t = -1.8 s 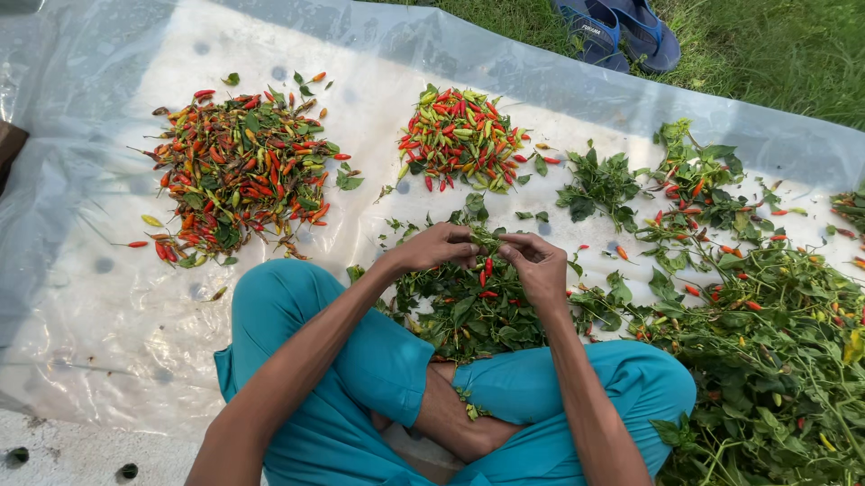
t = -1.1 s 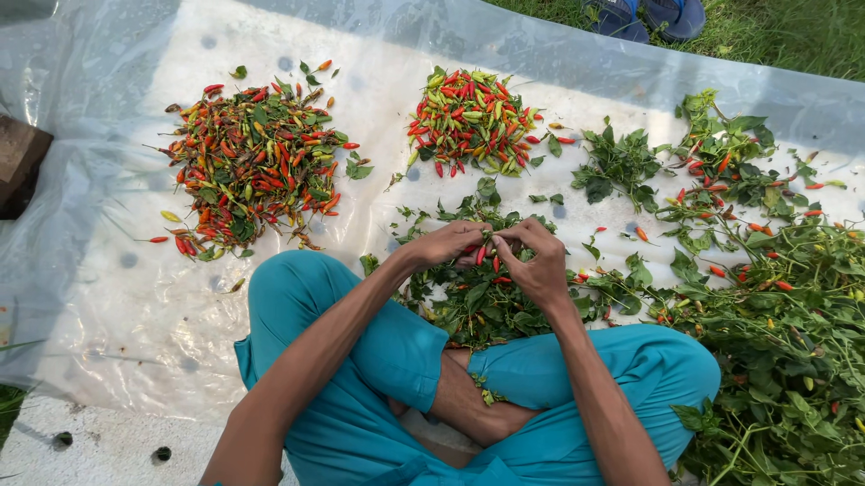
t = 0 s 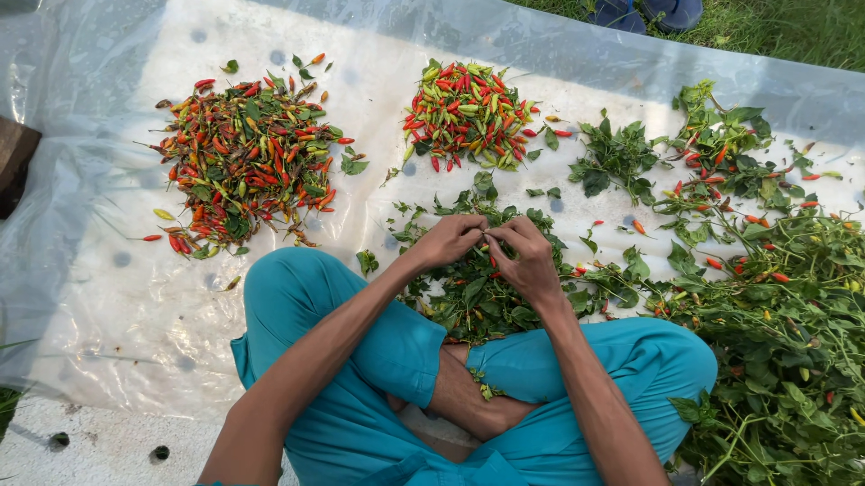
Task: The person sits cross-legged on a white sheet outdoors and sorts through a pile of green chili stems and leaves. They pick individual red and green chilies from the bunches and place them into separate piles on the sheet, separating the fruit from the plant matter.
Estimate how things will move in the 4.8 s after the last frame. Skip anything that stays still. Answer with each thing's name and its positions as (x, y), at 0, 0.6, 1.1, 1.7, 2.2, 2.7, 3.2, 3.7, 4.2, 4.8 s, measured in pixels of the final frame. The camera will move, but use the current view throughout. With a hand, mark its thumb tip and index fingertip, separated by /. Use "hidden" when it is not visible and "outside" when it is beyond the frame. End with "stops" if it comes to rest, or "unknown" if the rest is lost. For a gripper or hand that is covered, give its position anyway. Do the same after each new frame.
small chili stalk: hidden hidden hidden hidden hidden hidden (468, 236) (488, 228) (485, 226) (481, 232)
left hand: (479, 230)/(484, 244) (478, 225)/(475, 236) (487, 237)/(468, 240) (474, 226)/(465, 244) (482, 110)/(473, 101) (405, 180)/(408, 177) (431, 193)/(445, 194) (477, 232)/(482, 231) (471, 223)/(476, 221) (478, 236)/(482, 247)
right hand: (489, 235)/(488, 233) (547, 211)/(546, 208) (543, 221)/(540, 212) (580, 215)/(585, 202) (542, 222)/(544, 212) (430, 275)/(426, 262) (477, 235)/(476, 231) (502, 228)/(501, 222) (495, 230)/(496, 227) (492, 233)/(493, 231)

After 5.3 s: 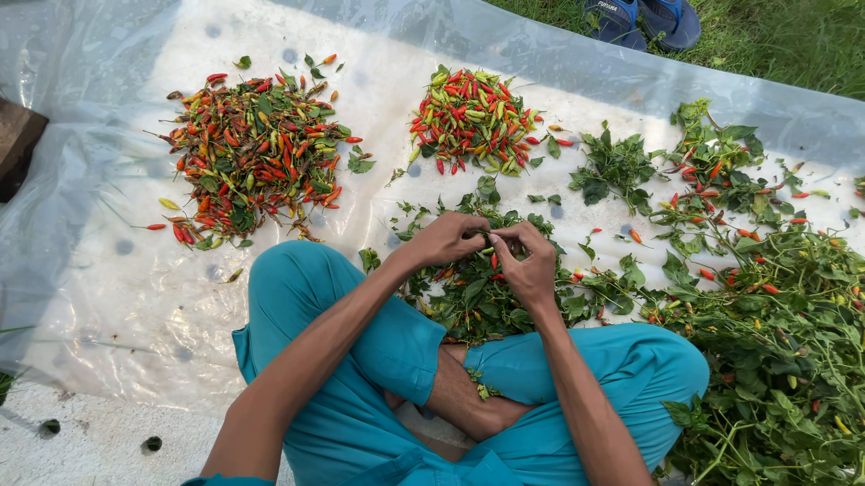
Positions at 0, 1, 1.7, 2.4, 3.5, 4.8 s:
left hand: (484, 237)/(491, 243) (480, 223)/(496, 230) (467, 217)/(469, 216) (324, 104)/(325, 95) (436, 209)/(439, 208) (450, 220)/(450, 222)
right hand: (493, 236)/(493, 233) (504, 229)/(503, 227) (512, 229)/(512, 229) (529, 223)/(532, 223) (503, 259)/(499, 254) (512, 259)/(509, 239)

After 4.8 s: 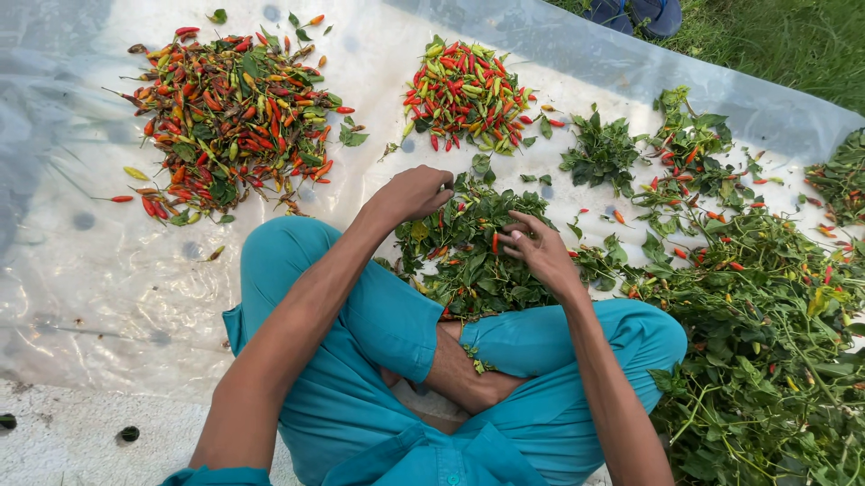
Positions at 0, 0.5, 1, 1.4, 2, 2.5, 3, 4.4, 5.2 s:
leafy chili sprig: hidden hidden hidden hidden hidden (506, 211) (537, 196) (500, 214) (540, 174)
left hand: (449, 193)/(447, 196) (448, 194)/(444, 198) (447, 191)/(443, 195) (445, 185)/(439, 187) (445, 188)/(448, 191) (452, 173)/(456, 177) (467, 241)/(475, 244) (460, 204)/(467, 209) (466, 188)/(479, 165)
right hand: (514, 233)/(509, 214) (502, 231)/(507, 209) (492, 295)/(505, 222) (514, 241)/(512, 191) (548, 204)/(541, 201) (545, 179)/(544, 174) (624, 177)/(624, 181) (530, 231)/(521, 229) (540, 224)/(533, 217)

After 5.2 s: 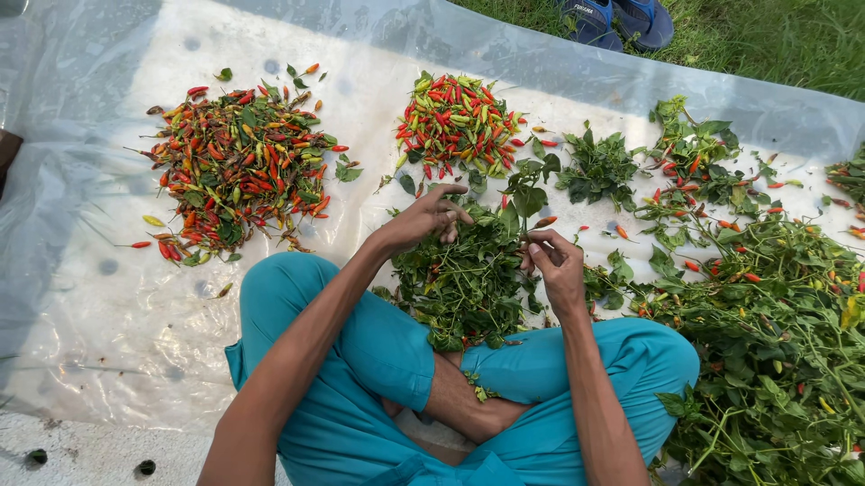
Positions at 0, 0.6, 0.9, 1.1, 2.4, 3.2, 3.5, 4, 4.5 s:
leafy chili sprig: (526, 196) (478, 223) (467, 228) (466, 230) (590, 178) stops
orange chili: hidden hidden hidden hidden (448, 223) (488, 240) (486, 233) (478, 244) hidden
left hand: (455, 214)/(467, 191) (477, 240)/(476, 259) (472, 248)/(459, 264) (475, 252)/(459, 259) (426, 194)/(442, 194) (450, 198)/(454, 204) (477, 217)/(481, 218) (487, 252)/(480, 251) (472, 237)/(495, 218)
right hand: (532, 245)/(524, 239) (502, 254)/(498, 244) (493, 259)/(492, 255) (488, 262)/(486, 262) (434, 283)/(443, 256) (515, 240)/(508, 241) (515, 237)/(508, 241) (496, 242)/(490, 249) (495, 243)/(494, 251)

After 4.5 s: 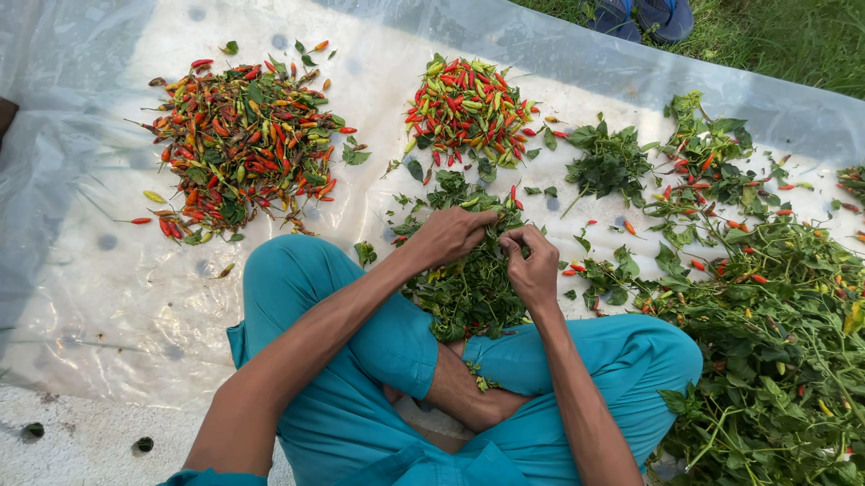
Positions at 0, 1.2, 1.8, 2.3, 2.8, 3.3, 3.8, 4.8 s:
pale green chili: hidden hidden (508, 246) (498, 219) hidden hidden hidden hidden
left hand: (477, 228)/(502, 210) (494, 226)/(494, 235) (476, 210)/(489, 213) (493, 214)/(494, 211) (483, 208)/(487, 230) (492, 240)/(489, 249) (487, 242)/(502, 247) (277, 70)/(285, 68)
right hand: (502, 235)/(500, 243) (506, 228)/(503, 239) (542, 219)/(535, 227) (546, 217)/(540, 225) (539, 220)/(536, 229) (540, 219)/(537, 234) (536, 219)/(532, 240) (546, 221)/(540, 242)

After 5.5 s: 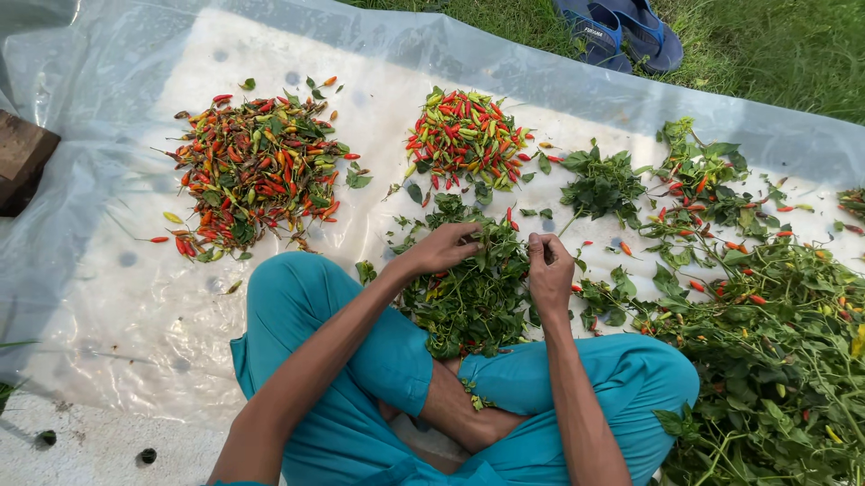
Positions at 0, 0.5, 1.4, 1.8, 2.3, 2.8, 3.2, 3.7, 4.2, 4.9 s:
thin branching green stem: hidden hidden hidden hidden hidden hidden (493, 225) (495, 245) (493, 260) (513, 270)
left hand: (475, 242)/(486, 238) (482, 257)/(483, 257) (481, 149)/(485, 139) (427, 214)/(431, 211) (440, 212)/(444, 208) (446, 214)/(451, 210) (456, 216)/(469, 224) (458, 236)/(471, 240) (465, 234)/(476, 234) (446, 210)/(451, 213)
right hand: (534, 234)/(525, 250) (535, 235)/(529, 252) (558, 243)/(563, 234) (442, 302)/(458, 279) (480, 282)/(492, 271) (459, 259)/(464, 252) (502, 219)/(503, 212) (511, 230)/(515, 232) (513, 257)/(511, 260) (543, 260)/(532, 273)

